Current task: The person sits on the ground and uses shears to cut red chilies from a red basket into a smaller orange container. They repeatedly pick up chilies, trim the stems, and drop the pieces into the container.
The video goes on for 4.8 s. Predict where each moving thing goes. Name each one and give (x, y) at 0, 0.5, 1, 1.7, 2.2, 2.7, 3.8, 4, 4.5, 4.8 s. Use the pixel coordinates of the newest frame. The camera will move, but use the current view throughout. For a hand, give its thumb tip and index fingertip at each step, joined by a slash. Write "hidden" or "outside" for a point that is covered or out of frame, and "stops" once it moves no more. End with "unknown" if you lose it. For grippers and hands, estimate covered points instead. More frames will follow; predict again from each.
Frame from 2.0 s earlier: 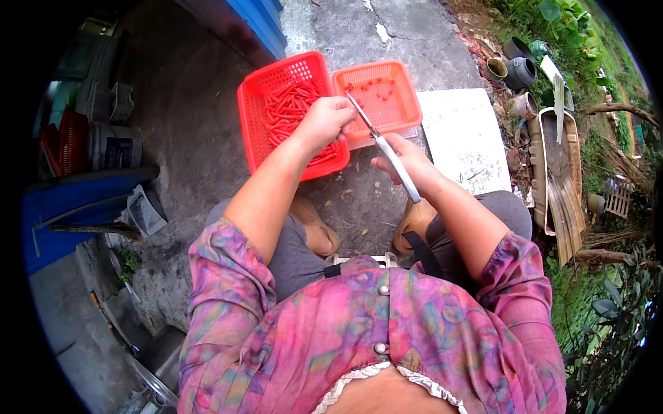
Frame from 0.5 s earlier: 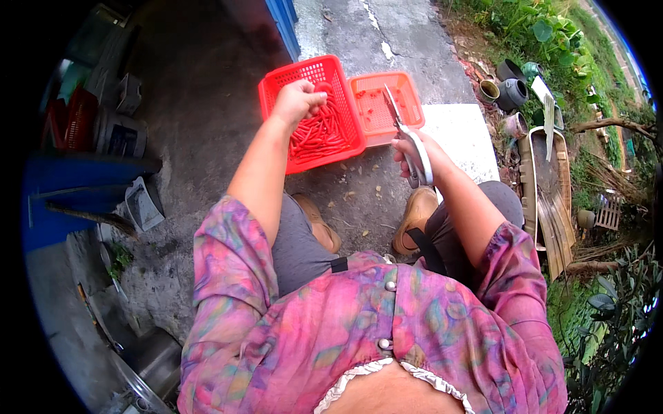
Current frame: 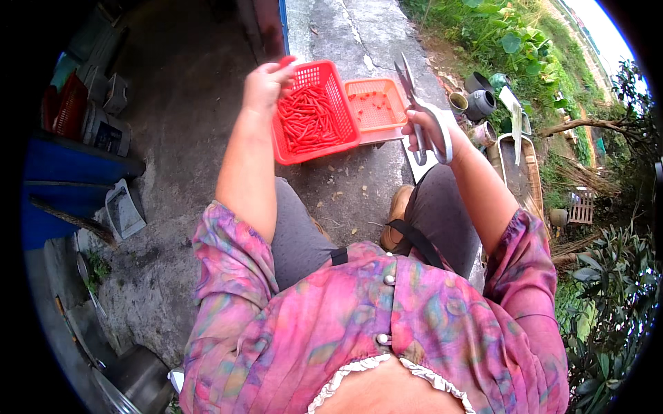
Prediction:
white-handled shears: (417, 106) (415, 106) (397, 108) (389, 117) (393, 119) (397, 119) (396, 121) stops
curved red chili: (286, 62) (292, 75) (298, 87) (368, 95) (374, 97) (379, 99) (379, 102) (376, 102) (377, 104) (371, 100)
left hand: (292, 66)/(292, 65) (278, 110)/(274, 108) (299, 95)/(301, 92) (369, 99)/(369, 101) (377, 100)/(377, 104) (384, 108)/(385, 111) (379, 110)/(380, 116) (376, 110)/(375, 114) (375, 110)/(374, 114) (369, 106)/(369, 110)
right hand: (407, 112)/(406, 114) (407, 114)/(402, 113) (388, 115)/(388, 115) (384, 130)/(381, 124) (386, 131)/(385, 127) (391, 132)/(388, 130) (390, 134)/(388, 134) (390, 136)/(389, 137) stops

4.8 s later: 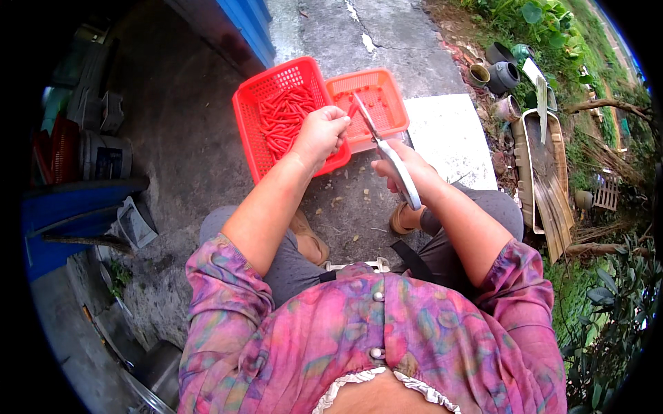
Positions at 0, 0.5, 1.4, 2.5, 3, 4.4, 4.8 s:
left hand: (350, 119)/(350, 125) (352, 123)/(351, 128) (350, 120)/(350, 126) (350, 121)/(348, 129) (355, 124)/(353, 132) (357, 121)/(355, 132) (269, 126)/(268, 126)

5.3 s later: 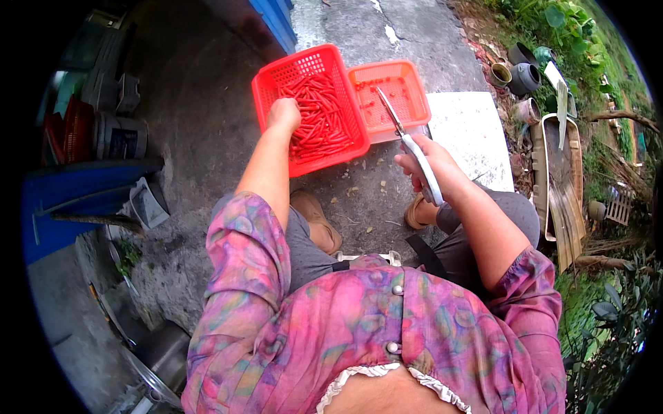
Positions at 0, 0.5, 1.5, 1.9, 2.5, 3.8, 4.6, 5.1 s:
white-handled shears: (406, 139) (407, 140) (389, 143) (393, 142) (402, 139) stops
red chili: hidden hidden (359, 110) (367, 112) stops
left hand: (292, 109)/(296, 109) (299, 110)/(300, 111) (358, 116)/(356, 117) (369, 117)/(370, 119) (370, 119)/(368, 127) (376, 120)/(374, 128) (370, 113)/(367, 126) (372, 114)/(368, 125)
right hand: (397, 158)/(403, 154) (396, 158)/(405, 157) (380, 165)/(386, 150) (384, 161)/(388, 150) (393, 161)/(397, 158) stops

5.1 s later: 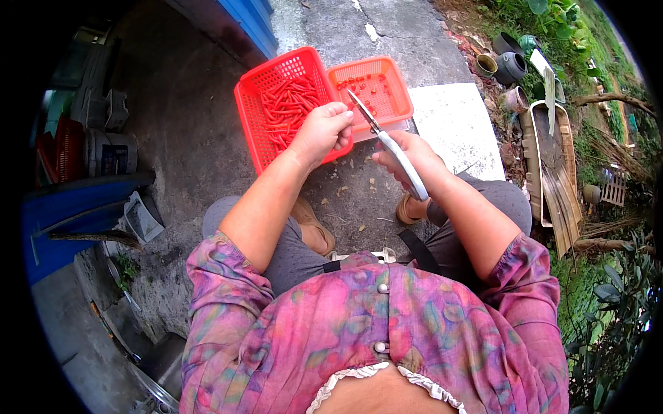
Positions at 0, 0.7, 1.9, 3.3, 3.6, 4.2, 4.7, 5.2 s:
white-handled shears: (382, 136) (384, 140) (389, 132) (378, 134) (384, 132) (384, 131) (382, 132) (393, 127)
left hand: (352, 113)/(349, 123) (358, 116)/(356, 125) (301, 121)/(302, 119) (337, 122)/(339, 125) (334, 117)/(336, 120) (343, 116)/(344, 118) (345, 117)/(346, 122) (346, 48)/(344, 33)
right hand: (375, 158)/(380, 150) (376, 161)/(379, 150) (381, 153)/(386, 149) (370, 157)/(371, 148) (374, 156)/(376, 146) (377, 158)/(378, 145) (377, 158)/(378, 147) (379, 142)/(386, 145)

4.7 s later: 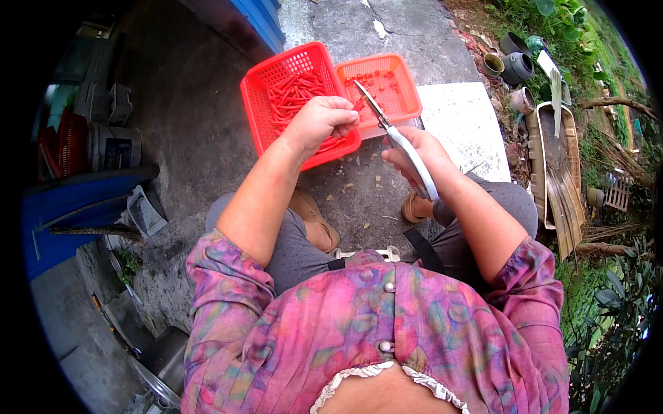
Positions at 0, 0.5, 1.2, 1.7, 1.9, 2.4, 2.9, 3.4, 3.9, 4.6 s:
red chili: hidden hidden hidden hidden hidden hidden (326, 97) (352, 103) (354, 98) (358, 101)
left hand: (353, 114)/(354, 119) (355, 44)/(354, 29) (300, 146)/(304, 137) (301, 125)/(298, 118) (306, 149)/(307, 144) (298, 142)/(299, 137) (321, 106)/(319, 109) (347, 110)/(350, 113) (350, 108)/(356, 111) (351, 105)/(356, 115)
right hand: (385, 156)/(386, 146) (388, 140)/(394, 144) (385, 143)/(389, 144) (385, 143)/(390, 144) (384, 145)/(389, 145) (385, 146)/(389, 145) (374, 153)/(377, 146) (374, 149)/(374, 144) (379, 151)/(380, 139) (381, 153)/(381, 140)

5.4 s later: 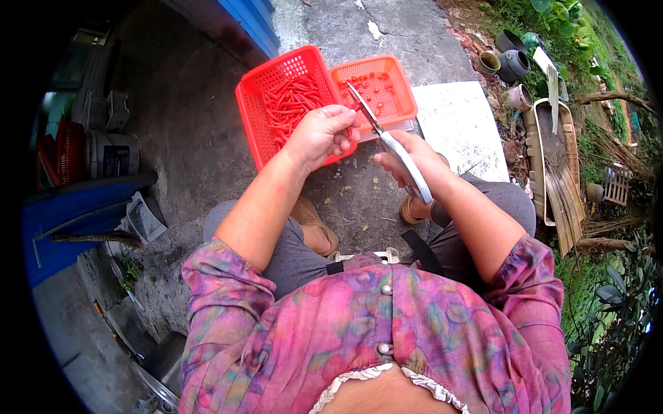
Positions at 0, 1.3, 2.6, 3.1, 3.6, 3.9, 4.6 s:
left hand: (351, 114)/(355, 123) (353, 114)/(355, 123) (356, 119)/(357, 128) (359, 118)/(358, 128) (360, 117)/(358, 131) (357, 113)/(355, 129) (360, 102)/(353, 120)

